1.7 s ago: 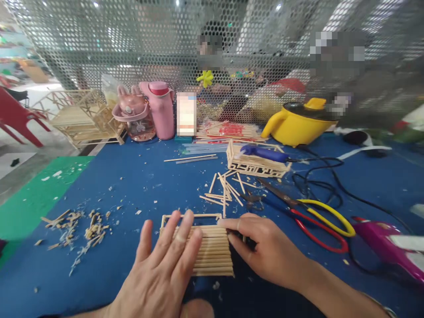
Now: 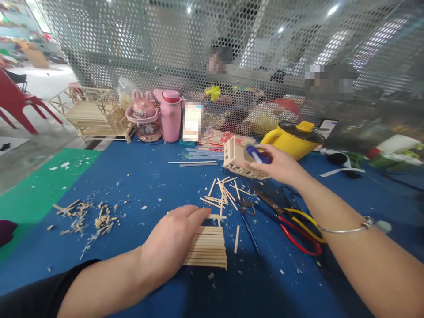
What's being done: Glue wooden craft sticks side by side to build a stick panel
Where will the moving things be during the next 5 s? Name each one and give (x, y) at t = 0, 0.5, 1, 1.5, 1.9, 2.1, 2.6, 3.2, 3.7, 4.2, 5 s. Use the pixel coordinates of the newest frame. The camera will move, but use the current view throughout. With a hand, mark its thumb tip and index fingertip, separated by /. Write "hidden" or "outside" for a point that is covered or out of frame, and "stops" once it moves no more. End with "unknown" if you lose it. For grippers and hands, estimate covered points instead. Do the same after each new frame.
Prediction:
blue hot glue gun: (258, 155) (273, 134) (203, 203) (199, 206) (198, 206) (201, 205) (257, 209) (256, 212) (267, 214) (302, 149) (253, 157)
long wooden craft stick: hidden (142, 197) (143, 205) (146, 208) (145, 208) (145, 208) (151, 205) (153, 206) (154, 206) (161, 214) (196, 219)
left hand: (185, 222)/(210, 211) (151, 199)/(154, 197) (149, 206)/(154, 205) (150, 209)/(157, 207) unknown
right hand: (249, 163)/(252, 149) (266, 146)/(258, 151) (205, 207)/(216, 223) (200, 213)/(196, 208) (200, 213)/(193, 207) (203, 209)/(202, 213) (259, 210)/(259, 221) (259, 217)/(265, 228) (269, 214)/(274, 226) (309, 160)/(307, 163) (255, 159)/(251, 153)

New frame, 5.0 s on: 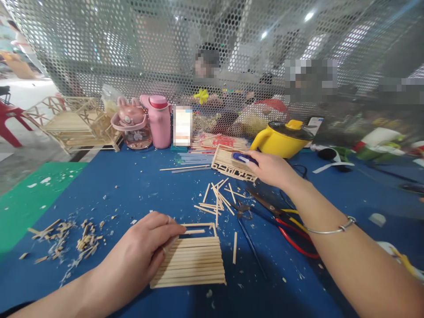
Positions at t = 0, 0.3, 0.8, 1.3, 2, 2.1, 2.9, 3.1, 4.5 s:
long wooden craft stick: (188, 232) (196, 234) (201, 236) (190, 236) (183, 236) (183, 236) (186, 236) stops
left hand: (163, 237)/(188, 231) (183, 233)/(198, 236) (192, 236)/(204, 239) (164, 225)/(183, 215) (163, 284)/(138, 224) (163, 280)/(133, 223) (170, 287)/(145, 227) outside/(200, 240) (161, 277)/(142, 228)
right hand: (247, 161)/(243, 154) (256, 172)/(258, 152) (235, 208)/(229, 196) (232, 217)/(223, 208) (193, 272)/(181, 240) (194, 271)/(182, 241) (194, 270)/(180, 241) (200, 283)/(179, 241) (232, 240)/(225, 249)

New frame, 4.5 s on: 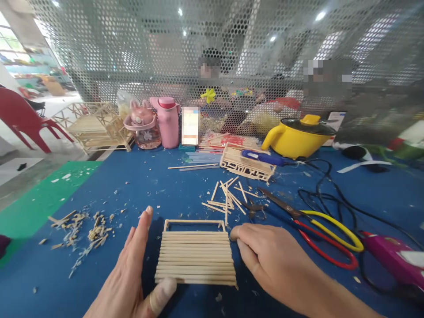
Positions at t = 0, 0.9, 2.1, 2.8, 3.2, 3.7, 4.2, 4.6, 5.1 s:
wooden stick panel: (196, 254) (196, 254) (196, 254) (196, 254) (196, 254) (196, 254) (196, 254) (195, 251) (184, 235)
long wooden craft stick: (195, 233) (195, 233) (195, 233) (195, 233) (195, 233) (195, 233) (195, 233) (196, 231) (191, 218)
left hand: (168, 270)/(150, 217) (168, 271)/(154, 225) (178, 274)/(177, 233) (219, 306)/(214, 238) (226, 286)/(218, 235) (224, 283)/(218, 234) (143, 240)/(151, 204) (153, 235)/(157, 207) (177, 214)/(177, 203)
right hand: (245, 239)/(238, 249) (253, 255)/(233, 250) (226, 269)/(209, 234) (249, 230)/(248, 235) (237, 243)/(238, 254) (236, 240)/(238, 252) (241, 239)/(235, 208) (229, 243)/(225, 210) (262, 216)/(232, 197)

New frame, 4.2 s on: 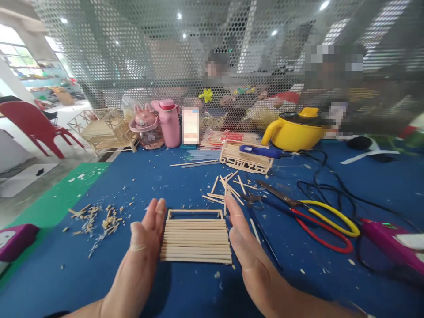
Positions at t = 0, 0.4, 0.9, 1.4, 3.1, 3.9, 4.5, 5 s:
wooden stick panel: (196, 238) (194, 238) (185, 226) (177, 232) (179, 220) stops
long wooden craft stick: (196, 221) (194, 220) (190, 210) (189, 222) hidden hidden hidden hidden
long wooden craft stick: (199, 164) (199, 164) (199, 164) (199, 164) (184, 167) (201, 145) (212, 135) (219, 129)
left hand: (146, 224)/(152, 195) (155, 221)/(158, 199) (176, 204)/(176, 195) (181, 199)/(185, 188) (205, 262)/(210, 238) (206, 265)/(210, 239) unknown
right hand: (231, 221)/(229, 197) (219, 224)/(220, 200) (248, 199)/(225, 187) (226, 235)/(212, 213) (188, 166)/(188, 161) (194, 151)/(197, 145) unknown

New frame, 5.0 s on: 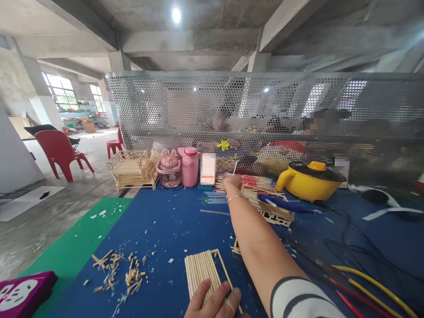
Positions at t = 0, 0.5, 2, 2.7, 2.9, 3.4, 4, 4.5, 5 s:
wooden stick panel: (207, 279) (207, 279) (207, 279) (210, 301) (217, 290) (222, 317) outside outside (220, 317)
long wooden craft stick: (234, 174) (243, 179) (265, 257) (244, 284) (258, 267) (225, 270) (219, 276) (218, 277) (221, 279)
right hand: (226, 176)/(230, 177) (230, 171)/(230, 169) (273, 275)/(260, 260) (257, 299)/(251, 307) (271, 279)/(262, 276) (258, 288)/(246, 281) (255, 293)/(246, 285) (252, 289)/(241, 284) (254, 294)/(249, 298)

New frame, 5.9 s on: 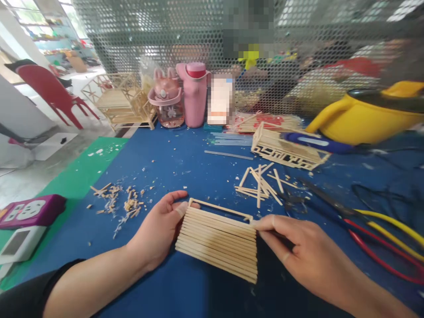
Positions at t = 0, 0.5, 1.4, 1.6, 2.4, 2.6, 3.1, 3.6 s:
wooden stick panel: (218, 239) (236, 250) (222, 231) (222, 231) (220, 232) (220, 232) (234, 242) (234, 242)
long wooden craft stick: (221, 218) (246, 227) (217, 210) (218, 211) (217, 211) (217, 211) (215, 216) (223, 209)
left hand: (188, 200)/(187, 194) (252, 266)/(248, 225) (215, 226)/(200, 177) (159, 239)/(160, 200) (191, 251)/(181, 209) (194, 255)/(184, 212) (249, 217)/(244, 226) (248, 210)/(246, 222)
right hand: (260, 231)/(252, 234) (264, 232)/(257, 235) (256, 210)/(252, 218) (253, 207)/(250, 215) (253, 208)/(250, 215) (255, 208)/(252, 217) (264, 219)/(256, 223) (313, 205)/(312, 177)

